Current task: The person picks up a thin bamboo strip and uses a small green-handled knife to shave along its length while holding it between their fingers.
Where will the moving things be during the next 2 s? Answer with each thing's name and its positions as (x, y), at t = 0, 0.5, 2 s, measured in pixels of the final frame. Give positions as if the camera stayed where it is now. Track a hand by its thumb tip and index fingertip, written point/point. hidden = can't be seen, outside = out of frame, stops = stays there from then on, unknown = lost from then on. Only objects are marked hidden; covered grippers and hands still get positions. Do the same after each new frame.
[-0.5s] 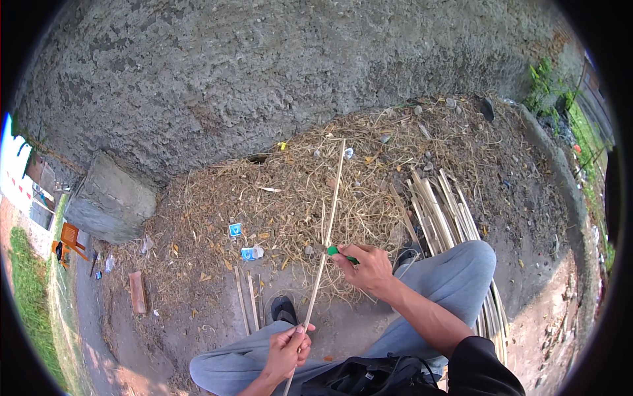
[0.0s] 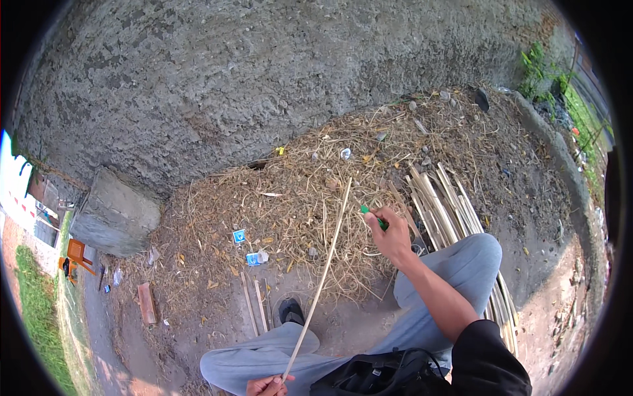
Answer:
thin bamboo strip: (320, 285) (317, 258) (316, 269)
small green-handled knife: (368, 213) (323, 301) (358, 226)
left hand: (278, 377)/(291, 381) (303, 325)/(315, 325) (284, 368)/(293, 377)
right hand: (369, 216)/(375, 217) (327, 308)/(330, 298) (360, 229)/(366, 230)

